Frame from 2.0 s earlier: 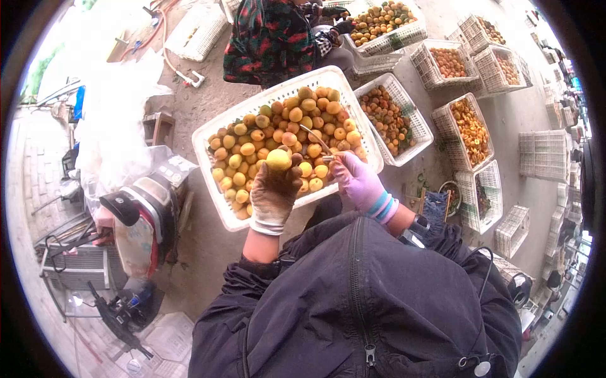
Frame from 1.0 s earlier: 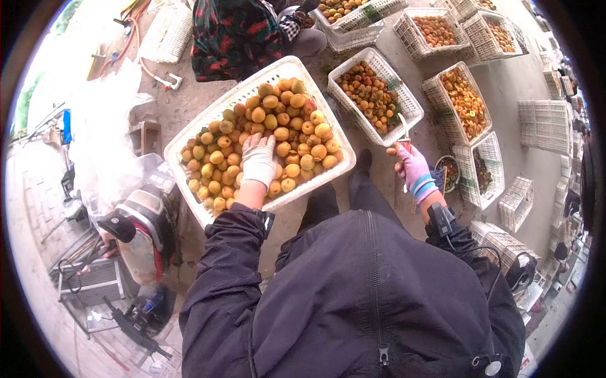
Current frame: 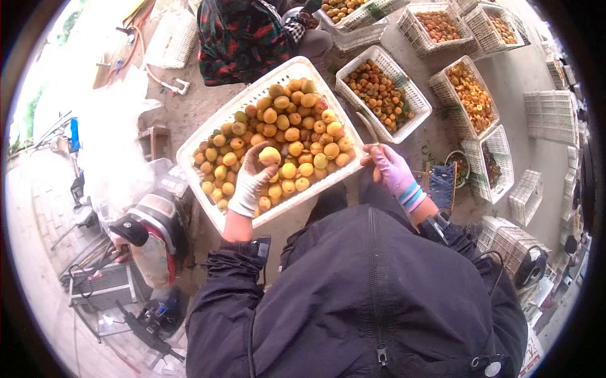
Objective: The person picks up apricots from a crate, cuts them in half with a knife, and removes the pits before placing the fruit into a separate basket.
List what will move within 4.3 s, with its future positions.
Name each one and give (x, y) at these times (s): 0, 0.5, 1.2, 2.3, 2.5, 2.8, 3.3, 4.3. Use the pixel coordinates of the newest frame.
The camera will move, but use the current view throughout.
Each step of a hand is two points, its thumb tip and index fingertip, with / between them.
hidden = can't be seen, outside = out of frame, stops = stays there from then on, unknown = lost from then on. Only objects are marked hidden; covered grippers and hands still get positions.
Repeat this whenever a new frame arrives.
curved knife: (374, 140) (301, 159) (280, 176) (287, 181) (283, 182) (286, 182) (293, 157) (278, 151)
yellow apricot: (270, 157) (274, 162) (255, 173) (266, 175) (264, 178) (265, 178) (274, 178) (264, 180)
left hand: (280, 163)/(269, 139) (279, 169)/(265, 139) (271, 179)/(254, 149) (271, 180)/(266, 153) (253, 178)/(265, 158) (250, 176)/(274, 162) (262, 173)/(276, 158) (238, 171)/(266, 161)
right hand: (378, 143)/(368, 146) (312, 169)/(319, 168) (285, 184)/(296, 178) (288, 184)/(300, 180) (285, 187)/(297, 182) (291, 184)/(299, 180) (292, 179)/(302, 171) (277, 164)/(272, 161)

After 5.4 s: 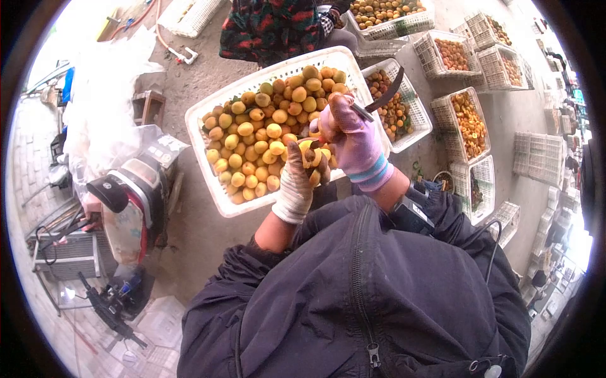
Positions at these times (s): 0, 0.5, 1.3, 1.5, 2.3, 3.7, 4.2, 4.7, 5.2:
curved knife: (369, 108) (363, 96) (343, 118) (372, 118) (508, 149) (352, 127) (321, 149) (313, 157) (313, 166)
yellow apricot: (309, 151) (290, 136) (273, 137) (342, 134) (487, 130) hidden hidden hidden hidden
yellow apricot: hidden hidden hidden hidden hidden (327, 145) (293, 147) (293, 150) (296, 156)
left hand: (288, 137)/(323, 143) (279, 123)/(298, 121) (264, 124)/(283, 123) (345, 134)/(339, 118) (326, 127)/(301, 118) (337, 155)/(322, 125) (307, 152)/(289, 130) (308, 155)/(288, 132) (288, 150)/(288, 140)
right hand: (338, 91)/(339, 119) (336, 86)/(342, 117) (328, 129)/(325, 120) (353, 115)/(334, 116) (506, 136)/(498, 139) (339, 145)/(334, 137) (330, 159)/(334, 156) (321, 164)/(327, 162) (319, 170)/(323, 165)

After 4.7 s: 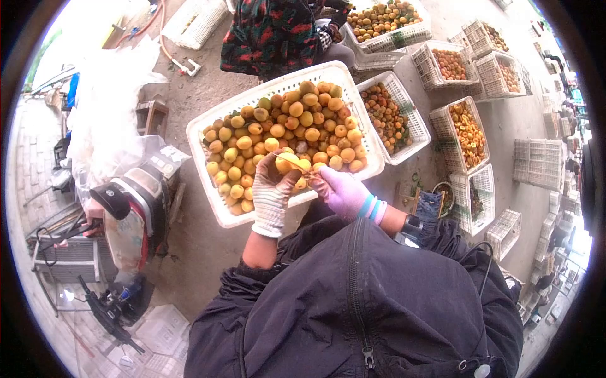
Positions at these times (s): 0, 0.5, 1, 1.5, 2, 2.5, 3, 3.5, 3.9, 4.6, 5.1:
curved knife: (307, 170) (307, 179) (311, 178) (308, 176) (304, 177) (306, 180) (307, 152) (314, 152) (310, 154) (300, 156) (315, 152)
yellow apricot: (287, 163) (291, 170) (296, 168) (292, 167) (283, 165) (271, 164) (302, 170) (301, 176) (287, 185) (275, 184) (302, 166)
left hand: (301, 168)/(283, 146) (282, 163)/(284, 154) (292, 165)/(295, 152) (292, 164)/(291, 151) (278, 161)/(283, 148) (259, 158)/(285, 151) (290, 167)/(305, 153) (279, 164)/(306, 162) (278, 167)/(289, 165) (273, 168)/(269, 168) (295, 161)/(297, 155)
right hand: (314, 177)/(320, 175) (313, 183)/(317, 178) (314, 179)/(322, 178) (313, 179)/(317, 174) (311, 179)/(318, 176) (320, 188)/(327, 180) (305, 177)/(302, 150) (306, 179)/(305, 154) (309, 173)/(302, 161) (299, 175)/(303, 166) (311, 164)/(308, 158)

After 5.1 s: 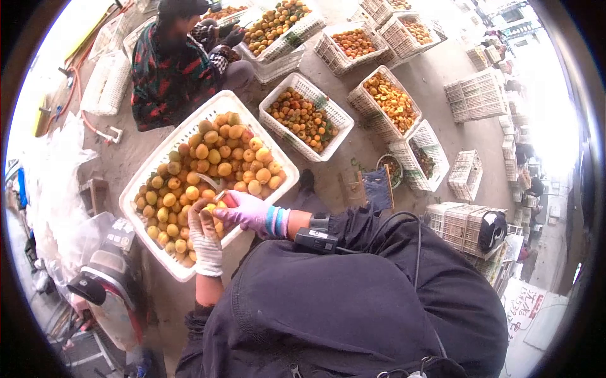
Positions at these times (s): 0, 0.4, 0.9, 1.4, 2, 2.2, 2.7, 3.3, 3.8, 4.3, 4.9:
curved knife: (219, 192) (273, 166) (392, 125) (434, 99) (394, 168) (384, 175) (372, 187) (376, 183) (390, 183) (388, 185) (381, 182)
yellow apricot: (213, 209) (271, 184) (380, 134) hidden hidden hidden hidden hidden hidden hidden hidden
yellow apricot: hidden hidden hidden hidden hidden hidden hidden hidden hidden (221, 146) (310, 106)
left hand: (204, 208)/(209, 199) (269, 187)/(257, 155) (302, 151)/(290, 143) (245, 196)/(234, 192) (229, 181)/(215, 176) (228, 182)/(216, 178) (231, 181)/(219, 172) (226, 171)/(219, 170) (231, 137)/(225, 126) (228, 145)/(215, 134) (248, 107)/(233, 94)
right hand: (215, 207)/(218, 199) (268, 178)/(261, 177) (391, 121)/(384, 122) (428, 93)/(424, 95) (391, 166)/(389, 168) (381, 174)/(379, 176) (369, 188)/(368, 188) (375, 184)/(372, 184) (388, 184)/(386, 185) (386, 185)/(383, 186) (379, 182)/(376, 183)

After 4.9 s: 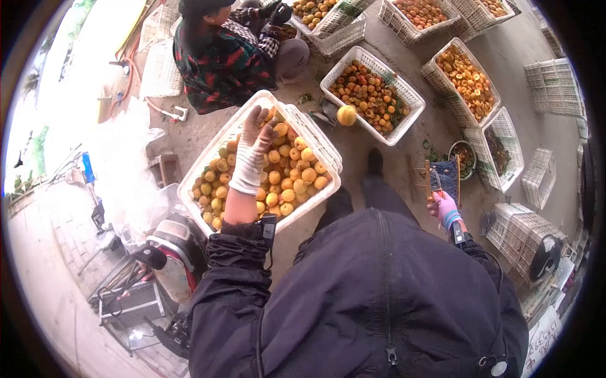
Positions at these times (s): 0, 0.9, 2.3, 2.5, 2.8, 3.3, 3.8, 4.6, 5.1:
curved knife: (439, 188) (422, 172) (263, 214) (268, 213) (269, 215) (264, 215) (268, 219) (248, 227) (265, 191)
yellow apricot: hidden (274, 156) (242, 213) (247, 214) (247, 215) (243, 215) (229, 216) (250, 228) (248, 225)
left hand: (271, 126)/(261, 106) (278, 159)/(274, 144) (244, 216)/(241, 197) (251, 217)/(245, 200) (234, 213)/(248, 197) (235, 215)/(246, 197) (217, 216)/(241, 203) (238, 215)/(262, 203) (234, 209)/(254, 210)
right hand: (436, 188)/(434, 188) (420, 177)/(416, 171) (268, 222)/(275, 215) (276, 220)/(279, 213) (281, 220)/(281, 212) (273, 222)/(276, 215) (282, 224)/(287, 217) (250, 232)/(244, 218) (262, 204)/(257, 191)

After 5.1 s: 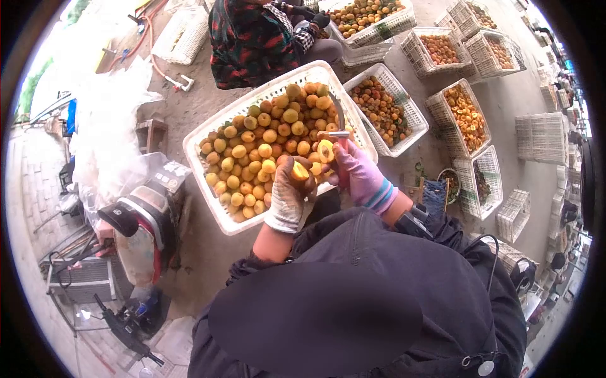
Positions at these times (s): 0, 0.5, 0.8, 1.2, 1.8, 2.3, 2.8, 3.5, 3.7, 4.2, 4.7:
curved knife: (342, 130) (317, 146) (319, 144) (322, 140) (405, 132) (499, 134) (458, 137) (309, 137) (305, 130) (306, 161) (301, 167)
yellow apricot: (301, 170) (316, 165) (314, 163) (304, 171) (405, 144) (491, 135) hidden hidden hidden hidden hidden
yellow apricot: hidden hidden hidden hidden hidden hidden (284, 183) (296, 158) (290, 158) (282, 152) (286, 162)
left hand: (287, 150)/(308, 157) (310, 156)/(326, 161) (310, 163)/(319, 165) (290, 147)/(294, 145) (400, 120)/(394, 118) (381, 143)/(371, 141) (295, 177)/(284, 169) (296, 157)/(289, 147) (287, 157)/(289, 144) (288, 155)/(279, 135) (298, 169)/(283, 144)
right hand: (340, 141)/(325, 133) (315, 165)/(311, 156) (314, 160)/(311, 154) (323, 161)/(326, 140) (406, 140)/(398, 133) (496, 125)/(492, 129) (453, 134)/(447, 136) (317, 138)/(307, 147) (310, 133)/(301, 142) (309, 163)/(318, 162) (308, 174)/(317, 171)

